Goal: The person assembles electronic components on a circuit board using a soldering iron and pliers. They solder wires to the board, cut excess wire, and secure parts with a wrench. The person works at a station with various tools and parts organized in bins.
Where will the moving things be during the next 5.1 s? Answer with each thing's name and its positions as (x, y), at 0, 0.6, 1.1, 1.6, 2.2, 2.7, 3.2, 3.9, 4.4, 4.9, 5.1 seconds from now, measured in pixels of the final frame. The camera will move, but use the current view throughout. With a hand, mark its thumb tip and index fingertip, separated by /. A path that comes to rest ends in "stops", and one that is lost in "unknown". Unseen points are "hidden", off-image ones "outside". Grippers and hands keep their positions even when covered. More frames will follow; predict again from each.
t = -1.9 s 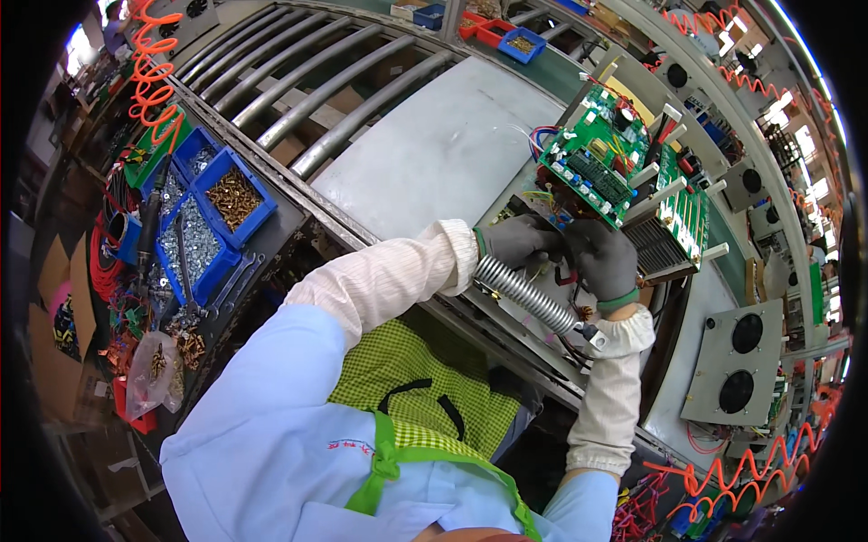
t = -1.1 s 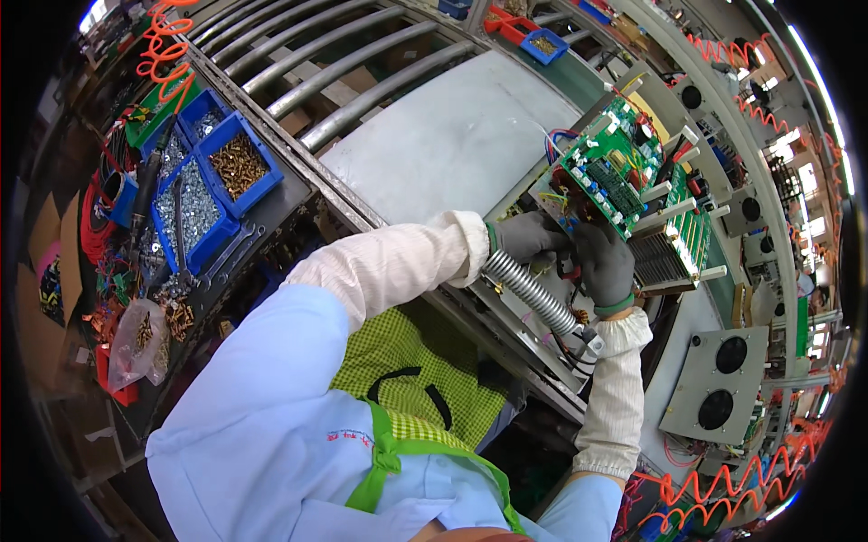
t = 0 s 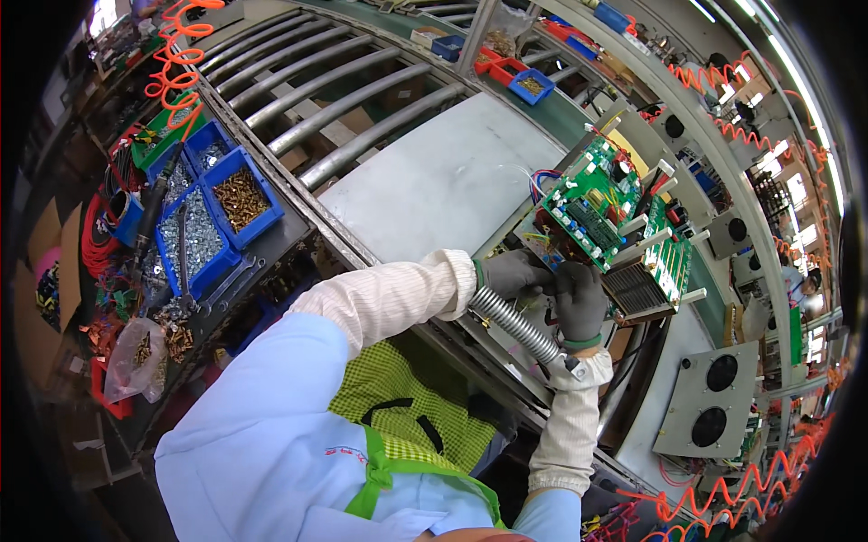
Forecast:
left hand: (537, 294)/(552, 285) (542, 283)/(564, 284) (542, 293)/(555, 290) (544, 296)/(560, 288) (547, 296)/(558, 289) (545, 294)/(562, 290) (544, 295)/(561, 288) (548, 293)/(563, 285) (543, 293)/(554, 282) (477, 223)/(487, 228) (511, 254)/(524, 268)
right hand: (561, 274)/(567, 267) (564, 279)/(567, 272) (563, 276)/(566, 265) (564, 275)/(568, 266) (562, 277)/(570, 267) (561, 276)/(570, 269) (561, 274)/(568, 262) (563, 275)/(571, 266) (606, 313)/(609, 304) (623, 420)/(628, 411) (580, 430)/(586, 415)

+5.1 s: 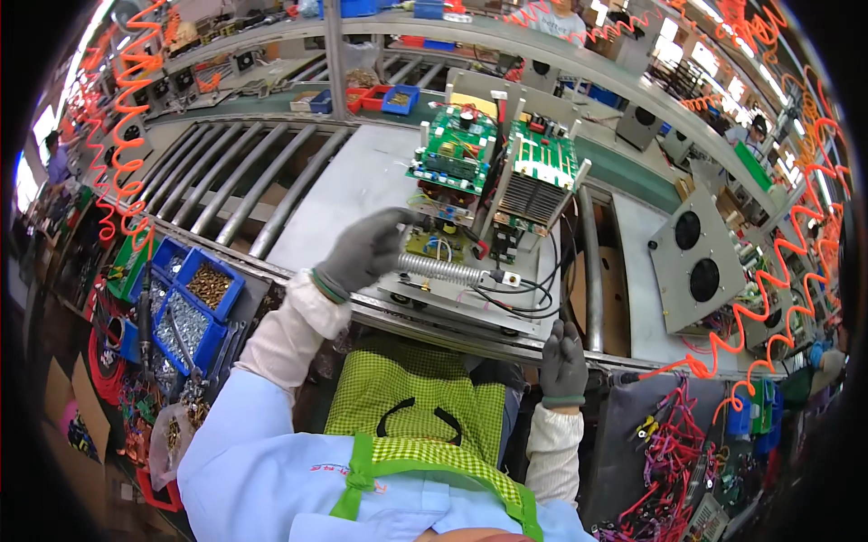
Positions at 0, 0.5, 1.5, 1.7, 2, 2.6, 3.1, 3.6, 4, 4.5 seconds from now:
yellow and black long-nose pliers: (637, 421) (637, 421) (637, 421) (637, 421) (637, 421) (637, 421) (637, 421) (647, 417) (668, 441) (560, 330)
left hand: (395, 218)/(412, 223) (537, 388)/(528, 403) (473, 335)/(470, 329) (463, 339)/(460, 331) (463, 339)/(463, 330) (478, 311)/(482, 309) (506, 428)/(516, 431) (518, 255)/(528, 245) (479, 244)/(480, 241) (473, 263)/(471, 245)
right hand: (567, 342)/(565, 326) (543, 383)/(537, 362) (513, 457)/(501, 457) (514, 464)/(502, 466) (513, 474)/(502, 476) (525, 445)/(521, 445) (503, 426)/(529, 404) (624, 421)/(646, 420) (662, 448)/(655, 453) (551, 352)/(557, 337)

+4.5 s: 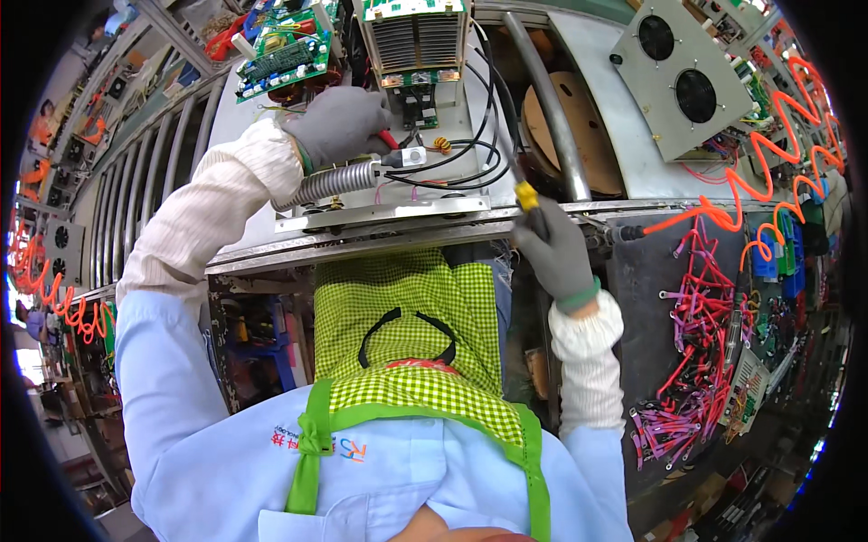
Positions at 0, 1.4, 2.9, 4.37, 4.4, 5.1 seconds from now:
yellow and black long-nose pliers: (526, 196) (499, 126) (465, 130) (657, 295) stops
red-sleeved cable with ring terminal: (388, 140) (406, 137) (404, 113) hidden hidden hidden
left hand: (382, 152)/(372, 132) (407, 148)/(387, 134) (407, 129)/(387, 116) (388, 62)/(413, 58) (384, 56)/(415, 59) (386, 117)/(373, 108)
right hand: (522, 230)/(524, 207) (524, 143)/(526, 138) (472, 149)/(483, 156) (404, 103)/(398, 84) (400, 106)/(396, 88) (413, 126)/(410, 118)

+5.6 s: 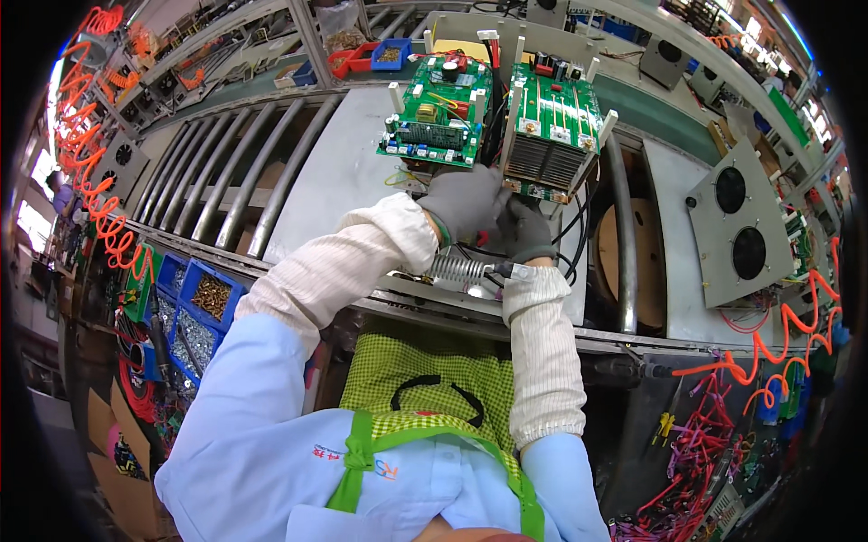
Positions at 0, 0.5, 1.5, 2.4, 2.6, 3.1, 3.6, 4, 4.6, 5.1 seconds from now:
small silver nut: hidden hidden hidden hidden hidden hidden (510, 312) (504, 330) (496, 355) (506, 350)
left hand: (504, 200)/(490, 195) (477, 234)/(473, 227) (510, 235)/(486, 210) (515, 213)/(483, 197) (515, 217)/(483, 201) (515, 228)/(526, 213) (485, 256)/(532, 270) (513, 278)/(548, 289) (510, 337)/(527, 331) (512, 311)/(532, 320)
right hand: (504, 214)/(504, 207) (499, 205)/(505, 195) (529, 200)/(521, 187) (521, 196)/(517, 188) (513, 215)/(518, 197) (510, 208)/(513, 199) (558, 212)/(551, 209) (527, 315)/(518, 297) (535, 187)/(536, 181) (561, 201)/(559, 183)

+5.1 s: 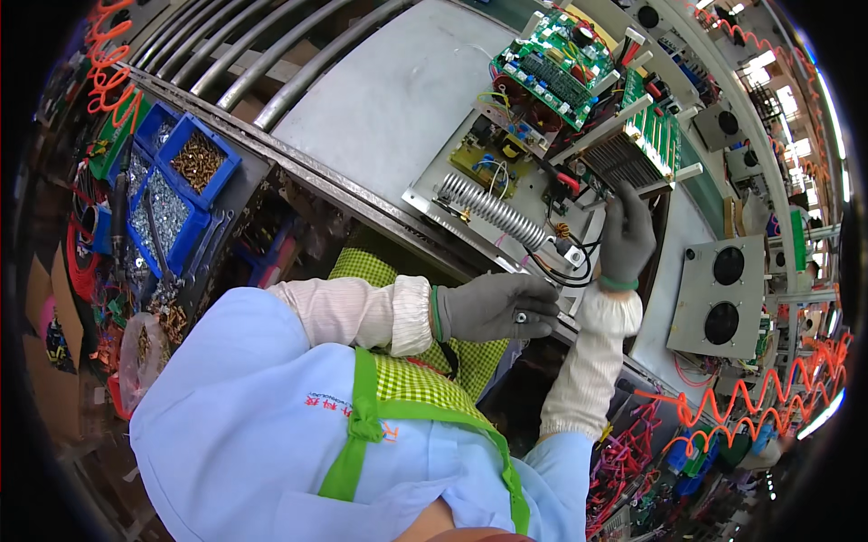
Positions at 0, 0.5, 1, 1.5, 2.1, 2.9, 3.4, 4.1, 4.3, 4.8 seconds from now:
left hand: (540, 284)/(555, 298) (533, 285)/(557, 290) (538, 227)/(552, 229) (525, 242)/(524, 241) (519, 255)/(518, 253) (563, 190)/(576, 190) (562, 187)/(576, 184) (527, 240)/(530, 237) (549, 224)/(553, 220) (569, 274)/(573, 263)
right hand: (618, 205)/(623, 189) (540, 327)/(540, 310) (597, 187)/(598, 177) (589, 170)/(589, 160) (581, 168)/(586, 163) (580, 169)/(590, 171) (581, 168)/(589, 171) (588, 184)/(591, 177) (588, 174)/(593, 169) (593, 171)/(602, 171)

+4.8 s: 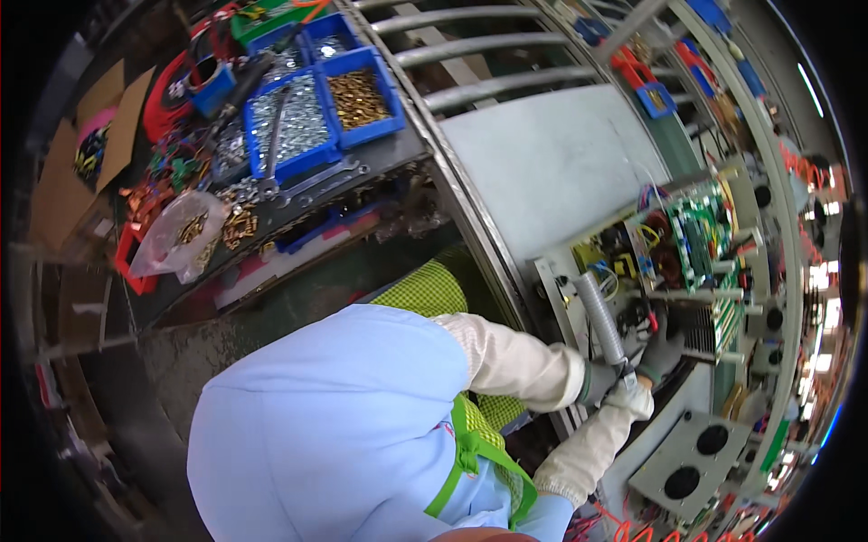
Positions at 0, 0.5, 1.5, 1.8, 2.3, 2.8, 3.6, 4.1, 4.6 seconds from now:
small silver fasteners: hidden hidden hidden hidden (405, 292) (445, 334) (444, 350) (440, 361) (474, 370)
left hand: (602, 388)/(608, 381) (495, 285)/(509, 270) (369, 89)/(364, 86) (420, 217)/(419, 194) (249, 139)/(247, 138) (247, 138)/(249, 127) (234, 112)/(230, 110) (313, 114)/(311, 103) (281, 62)/(290, 53)
right hand: (664, 318)/(669, 322) (667, 313)/(669, 322) (646, 395)/(649, 389) (467, 278)/(435, 259) (425, 291)/(413, 277) (464, 310)/(448, 302) (465, 333)/(451, 324) (456, 348)/(442, 329) (494, 362)/(487, 341)

